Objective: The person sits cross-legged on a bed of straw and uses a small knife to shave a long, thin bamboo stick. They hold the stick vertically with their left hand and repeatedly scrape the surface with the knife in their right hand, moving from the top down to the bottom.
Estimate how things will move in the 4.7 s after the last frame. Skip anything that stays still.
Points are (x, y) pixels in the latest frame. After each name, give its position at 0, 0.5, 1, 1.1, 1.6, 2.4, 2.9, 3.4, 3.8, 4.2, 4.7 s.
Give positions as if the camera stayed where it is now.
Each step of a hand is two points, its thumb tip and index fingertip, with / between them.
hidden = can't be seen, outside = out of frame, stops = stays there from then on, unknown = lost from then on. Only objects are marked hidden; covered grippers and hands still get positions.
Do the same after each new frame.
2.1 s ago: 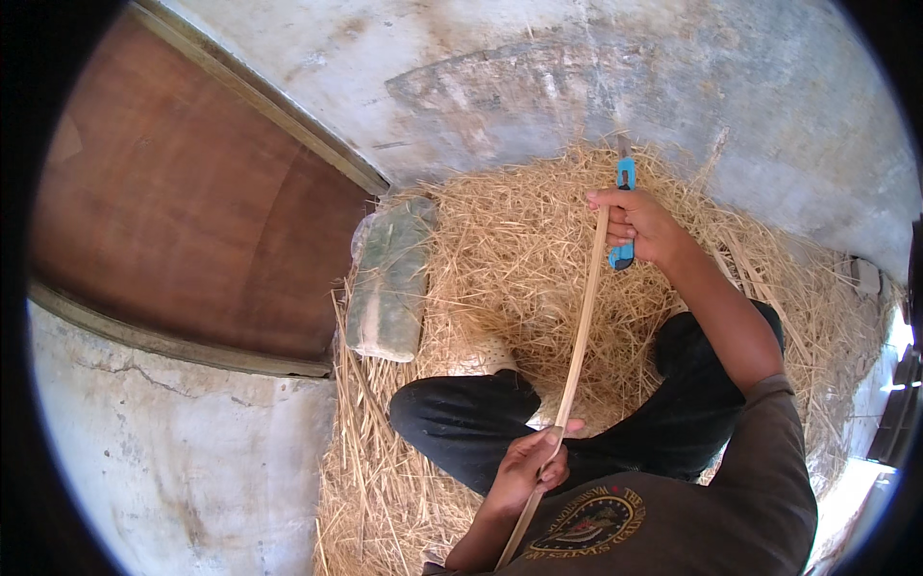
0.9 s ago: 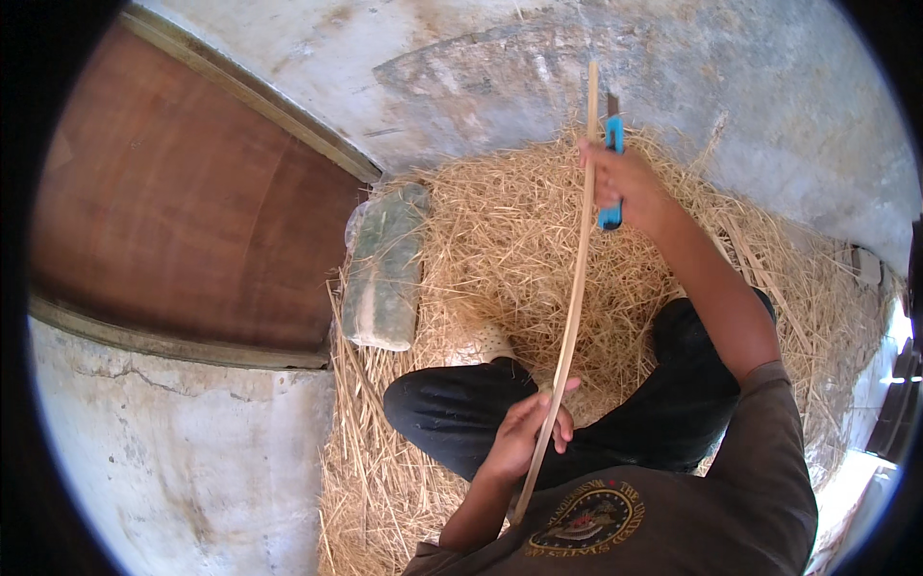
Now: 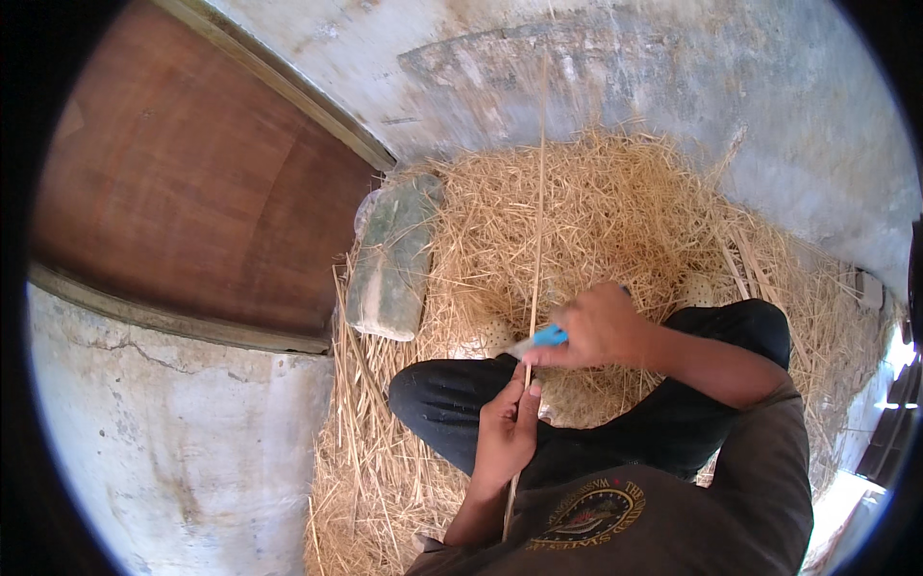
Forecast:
long thin bamboo stick: (535, 302) (536, 292) (552, 302) (541, 303) (529, 306) (532, 319) (533, 314) (547, 335) (533, 294) (547, 279) (534, 289)
blue utility knife: (560, 331) (566, 312) (580, 291) (567, 324) (560, 320) (571, 302) (581, 260) (606, 190) (621, 184) (579, 302) (572, 265)
left hand: (536, 392)/(531, 363) (535, 393)/(525, 360) (538, 403)/(548, 377) (527, 397)/(543, 372) (534, 399)/(528, 366) (532, 414)/(517, 382) (527, 413)/(515, 383) (540, 441)/(540, 413) (523, 410)/(530, 379) (532, 382)/(546, 354) (526, 392)/(536, 360)
right hand: (534, 351)/(584, 318) (539, 327)/(586, 294) (554, 297)/(599, 282) (539, 335)/(586, 307) (532, 356)/(577, 315) (540, 336)/(586, 315) (542, 303)/(586, 278) (579, 196)/(623, 204) (585, 190)/(634, 211) (549, 351)/(599, 311) (543, 305)/(588, 266)

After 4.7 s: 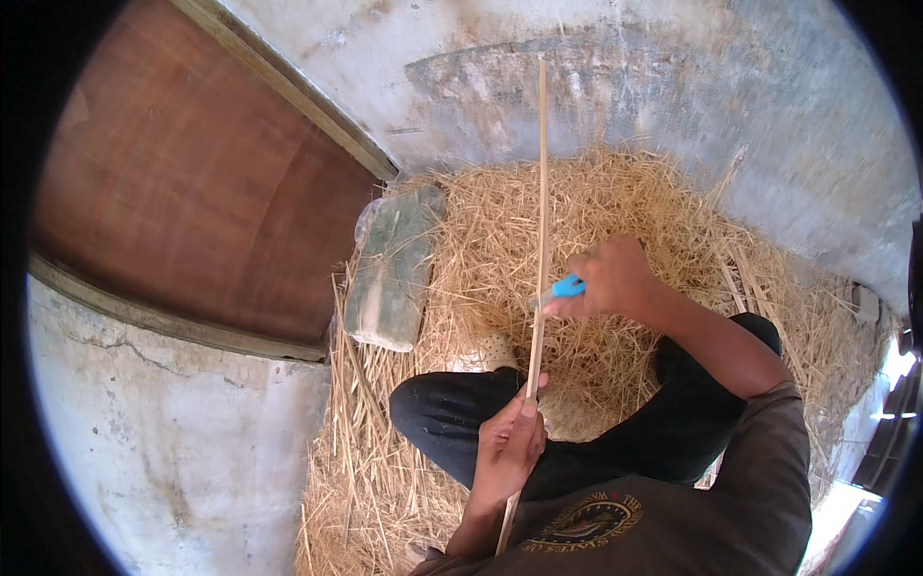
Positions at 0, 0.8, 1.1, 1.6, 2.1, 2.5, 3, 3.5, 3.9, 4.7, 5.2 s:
long thin bamboo stick: (541, 307) (540, 307) (543, 316) (539, 320) (554, 377) (542, 346) (547, 334) (540, 332) (547, 339) stops
blue utility knife: (578, 284) (580, 335) (575, 335) (571, 314) (605, 198) (574, 343) (587, 271) (571, 335) (581, 321) (590, 283) (582, 315)
left hand: (532, 409)/(541, 377) (529, 419)/(533, 385) (540, 419)/(536, 384) (539, 419)/(533, 384) (551, 445)/(553, 411) (535, 434)/(532, 401) (535, 439)/(530, 410) (534, 448)/(530, 416) (534, 449)/(534, 424) (536, 457)/(533, 442) (536, 455)/(531, 426)
right hand: (549, 322)/(593, 284) (557, 348)/(602, 320) (544, 346)/(594, 320) (544, 353)/(588, 311) (579, 203)/(622, 211) (549, 352)/(593, 325) (549, 311)/(599, 293) (547, 338)/(591, 316) (556, 331)/(599, 310) (558, 308)/(607, 291) (557, 363)/(594, 310)

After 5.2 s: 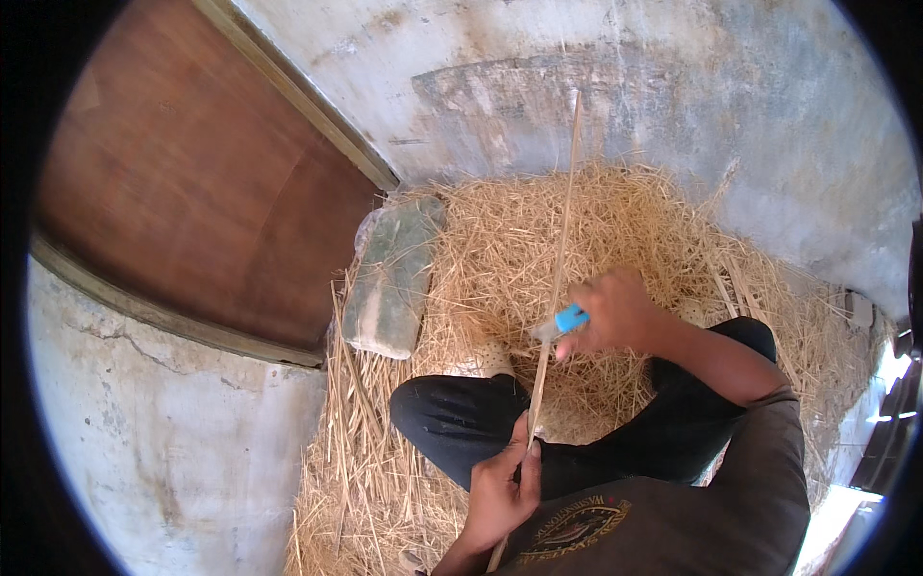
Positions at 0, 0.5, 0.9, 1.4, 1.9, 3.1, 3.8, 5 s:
long thin bamboo stick: (548, 334) (506, 360) (506, 323) (502, 317) (512, 323) (576, 335) (535, 319) (544, 320)
blue utility knife: (580, 314) (608, 283) (622, 266) (615, 272) (589, 320) (642, 168) (564, 358) (579, 333)
left hand: (536, 450)/(532, 421) (508, 436)/(504, 405) (502, 434)/(502, 403) (490, 432)/(505, 401) (495, 410)/(520, 382) (530, 426)/(556, 426) (515, 399)/(537, 414) (528, 419)/(544, 425)
right hand: (556, 359)/(591, 310) (572, 313)/(580, 308) (596, 281)/(598, 294) (584, 289)/(604, 296) (558, 350)/(585, 334) (608, 178)/(638, 195) (544, 377)/(584, 342) (558, 347)/(594, 320)

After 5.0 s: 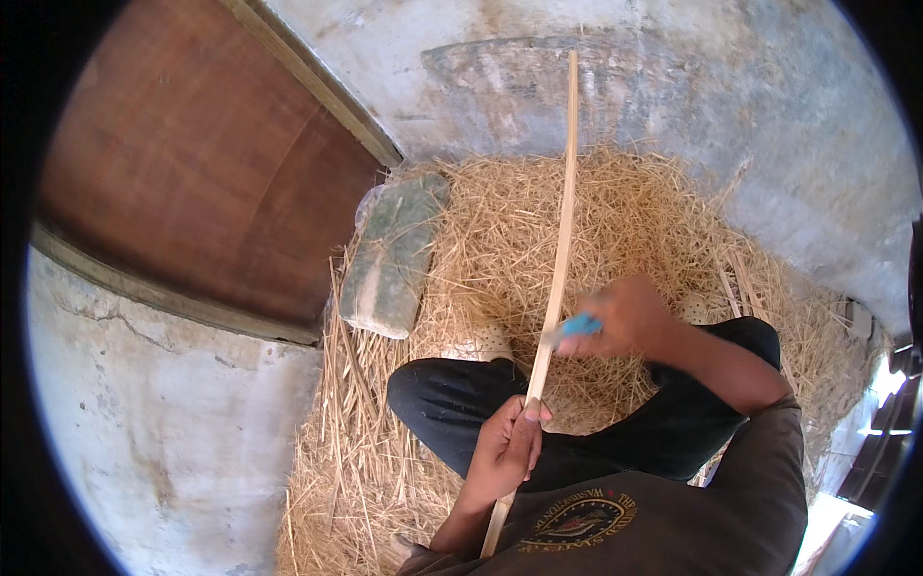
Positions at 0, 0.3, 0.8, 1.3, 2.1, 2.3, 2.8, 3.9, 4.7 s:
long thin bamboo stick: (554, 308) (545, 306) (582, 338) (540, 314) (552, 326) (556, 324) (588, 333) (551, 301) (568, 310)
blue utility knife: (588, 323) (581, 323) (641, 184) (589, 297) (580, 331) (588, 315) hidden (581, 317) (602, 288)
left hand: (534, 411)/(549, 417) (534, 409)/(545, 414) (549, 438)/(558, 440) (513, 396)/(528, 418) (525, 409)/(540, 431) (530, 407)/(545, 429) (550, 435)/(562, 449) (529, 389)/(546, 405) (547, 417)/(560, 425)
right hand: (567, 337)/(603, 310) (556, 351)/(601, 322) (606, 189)/(639, 211) (552, 348)/(591, 321) (553, 364)/(586, 326) (563, 344)/(597, 304) (660, 134)/(682, 170) (555, 351)/(593, 311) (579, 296)/(614, 283)

